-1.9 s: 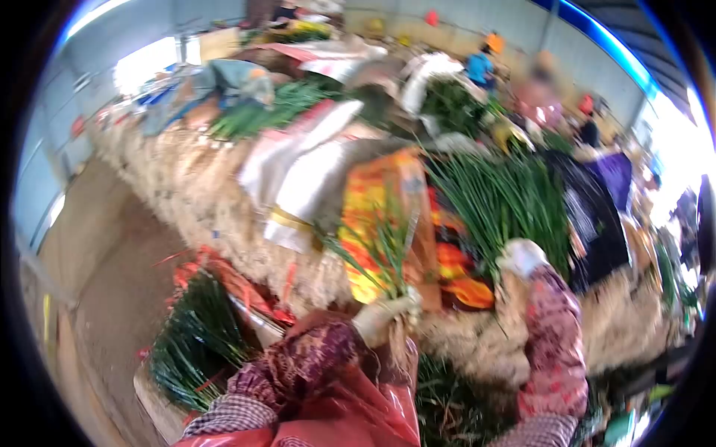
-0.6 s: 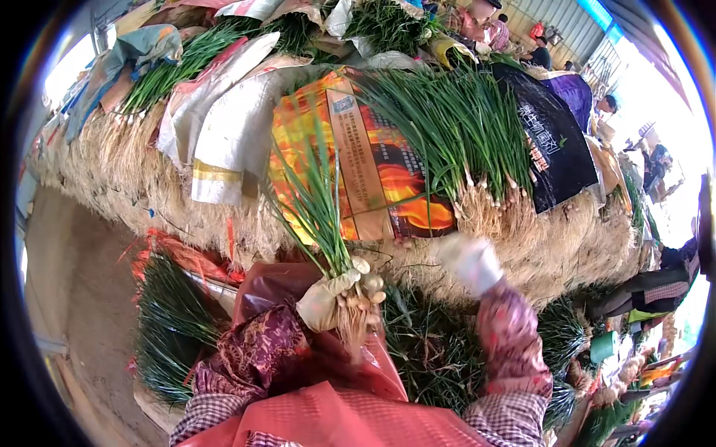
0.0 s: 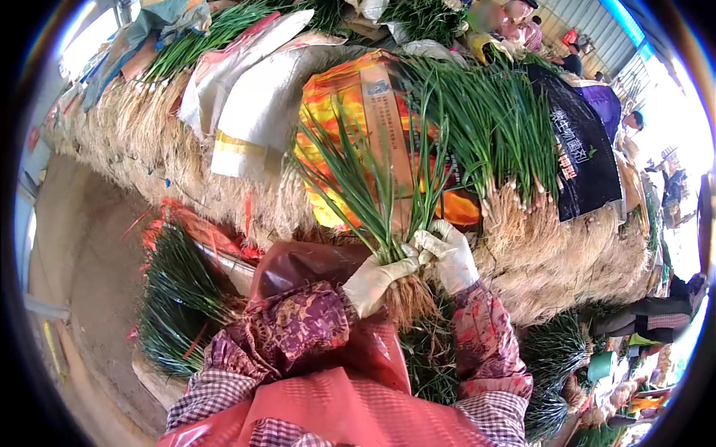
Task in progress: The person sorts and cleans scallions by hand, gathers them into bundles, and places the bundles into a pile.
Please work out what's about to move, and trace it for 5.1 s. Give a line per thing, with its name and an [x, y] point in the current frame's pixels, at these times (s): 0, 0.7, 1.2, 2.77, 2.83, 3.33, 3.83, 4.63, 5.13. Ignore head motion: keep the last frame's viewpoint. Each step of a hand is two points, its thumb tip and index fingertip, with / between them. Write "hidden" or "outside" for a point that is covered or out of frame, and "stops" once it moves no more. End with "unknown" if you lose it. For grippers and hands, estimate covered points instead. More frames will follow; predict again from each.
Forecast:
bunch of green scallions: [384, 240] [356, 249] [355, 245] [357, 236] [363, 235] [372, 216] [352, 238] [365, 243] [360, 239]
left hand: [413, 262]/[413, 255] [373, 280]/[377, 274] [379, 275]/[383, 275] [390, 265]/[390, 267] [398, 263]/[398, 263] [401, 248]/[406, 242] [384, 278]/[380, 268] [386, 270]/[392, 270] [388, 281]/[389, 275]
right hand: [421, 231]/[421, 231] [398, 256]/[382, 254] [402, 244]/[407, 243] [485, 176]/[484, 179] [466, 197]/[464, 196] [432, 217]/[426, 211] [419, 300]/[414, 290] [452, 185]/[463, 183] [387, 239]/[396, 232]

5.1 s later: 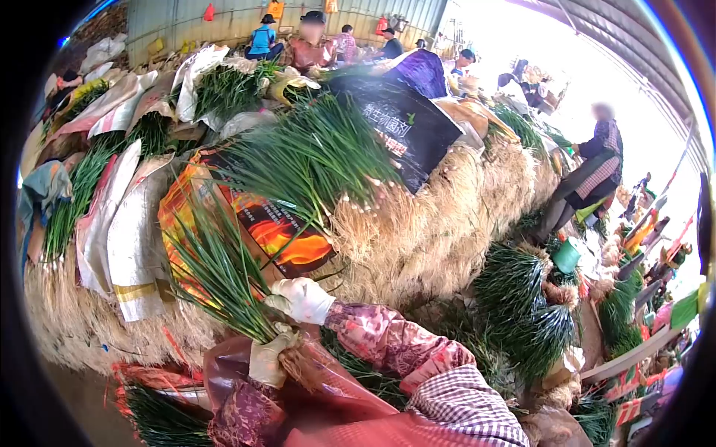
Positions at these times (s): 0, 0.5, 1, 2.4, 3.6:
bunch of green scallions: [246, 313] [242, 326] [249, 329] [240, 319] [241, 325]
left hand: [289, 333]/[286, 328] [275, 352]/[276, 336] [280, 345]/[284, 339] [276, 331]/[277, 322] [269, 338]/[271, 316]
right hand: [268, 301]/[273, 292] [365, 342]/[358, 333] [292, 342]/[282, 335] [296, 251]/[299, 254] [315, 268]/[323, 260]

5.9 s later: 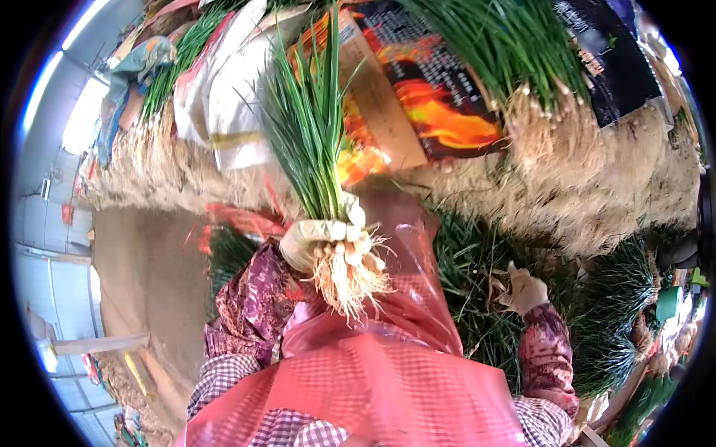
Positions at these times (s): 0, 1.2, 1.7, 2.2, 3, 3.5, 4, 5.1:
bunch of green scallions: [319, 188] [380, 145] [371, 170] [331, 155] [363, 153] [348, 155] [338, 145] [324, 153]
left hand: [346, 229]/[356, 220] [419, 185]/[422, 171] [397, 231]/[405, 211] [350, 217]/[376, 154] [401, 196]/[405, 180] [376, 201]/[391, 188] [363, 184]/[381, 154] [354, 196]/[364, 182]
right hand: [496, 286]/[496, 268] [426, 140]/[424, 148] [440, 195]/[441, 205] [506, 195]/[504, 184] [444, 141]/[449, 141] [399, 148]/[397, 150] [531, 71]/[537, 69] [422, 117]/[414, 125]

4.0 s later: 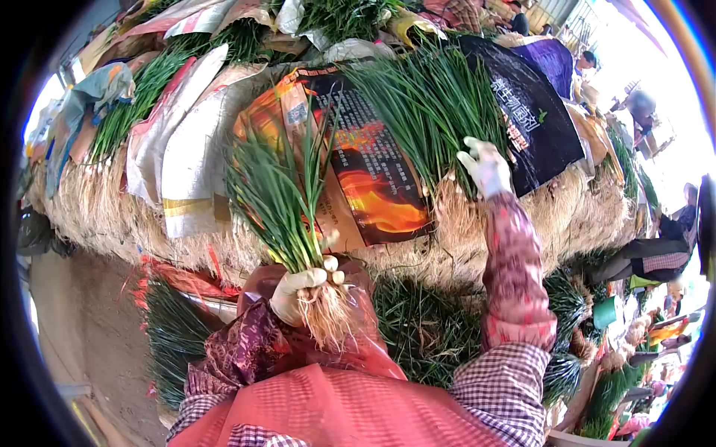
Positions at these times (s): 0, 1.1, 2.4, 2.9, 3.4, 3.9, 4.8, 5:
bunch of green scallions: [296, 240] [285, 248] [263, 260] [274, 270] [275, 270] [273, 261] [265, 240] [259, 245]
loose clump of untrimmed scallions: hidden hidden hidden hidden hidden [417, 135] [371, 160] [359, 155]
left hand: [321, 277]/[332, 247] [314, 288]/[321, 275] [292, 303]/[302, 273] [301, 310]/[308, 279] [297, 309]/[314, 275] [297, 300]/[306, 287] [294, 274]/[300, 263] [291, 277]/[297, 263]
right hand: [461, 158]/[467, 154] [368, 217]/[360, 223] [356, 212]/[352, 220] [280, 174]/[287, 171] [337, 278]/[332, 274] [441, 247]/[468, 220] [437, 147]/[442, 162] [404, 126]/[416, 129]

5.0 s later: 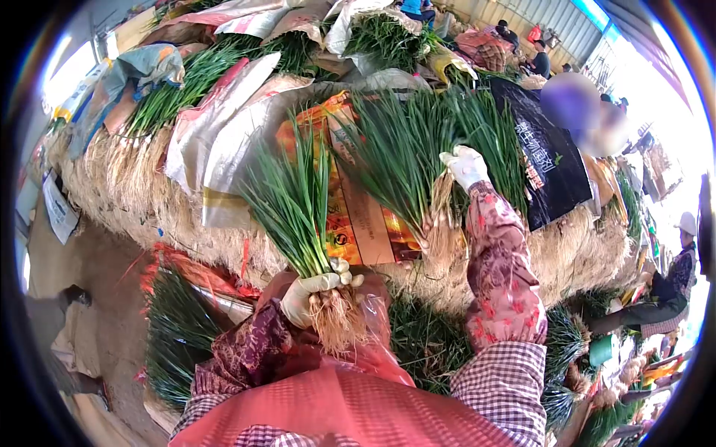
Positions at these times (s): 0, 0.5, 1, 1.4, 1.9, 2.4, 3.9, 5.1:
bunch of green scallions: [307, 246] [308, 245] [310, 255] [305, 254] [302, 252] [299, 257] [297, 262] [300, 268]
left hand: [333, 279]/[340, 267] [340, 277]/[346, 267] [336, 289]/[348, 278] [333, 290]/[341, 276] [332, 285]/[342, 271] [323, 293]/[333, 274] [319, 293]/[332, 271] [321, 301]/[334, 285]
right hand: [441, 159]/[450, 163] [405, 208]/[390, 219] [350, 250]/[348, 251] [374, 270]/[387, 271] [353, 229]/[356, 232] [406, 333]/[416, 333] [365, 267]/[361, 269] [345, 287]/[354, 289]

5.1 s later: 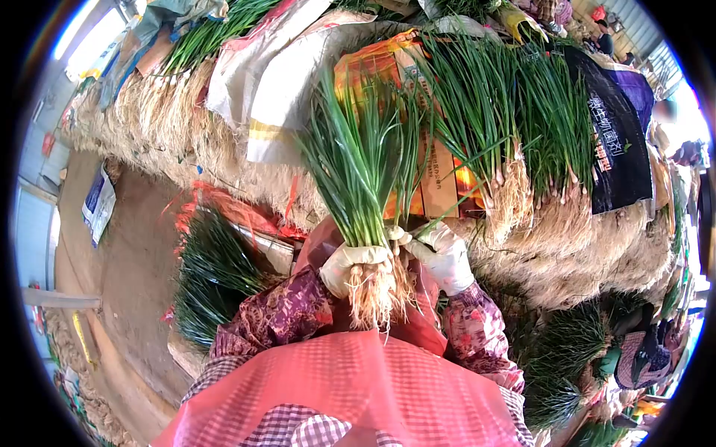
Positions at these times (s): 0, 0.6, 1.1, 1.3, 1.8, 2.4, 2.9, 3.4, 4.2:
bunch of green scallions: [362, 215] [366, 220] [346, 220] [349, 225] [311, 242] [243, 245] [256, 247] stops
single scallion: hidden hidden hidden hidden hidden hidden hidden [506, 150] [450, 161]
left hand: [382, 256]/[397, 238] [389, 262]/[398, 246] [364, 257]/[374, 229] [365, 266]/[377, 232] [334, 278]/[345, 249] [269, 250]/[265, 241] [290, 264]/[286, 261] [326, 208]/[323, 193] [450, 212]/[455, 210]
right hand: [407, 241]/[417, 244] [401, 220]/[397, 223] [460, 299]/[467, 295] [408, 231]/[411, 212] [330, 325]/[321, 334] [440, 216]/[436, 223] [506, 258]/[508, 257] [515, 194]/[516, 184] [441, 189]/[442, 194]

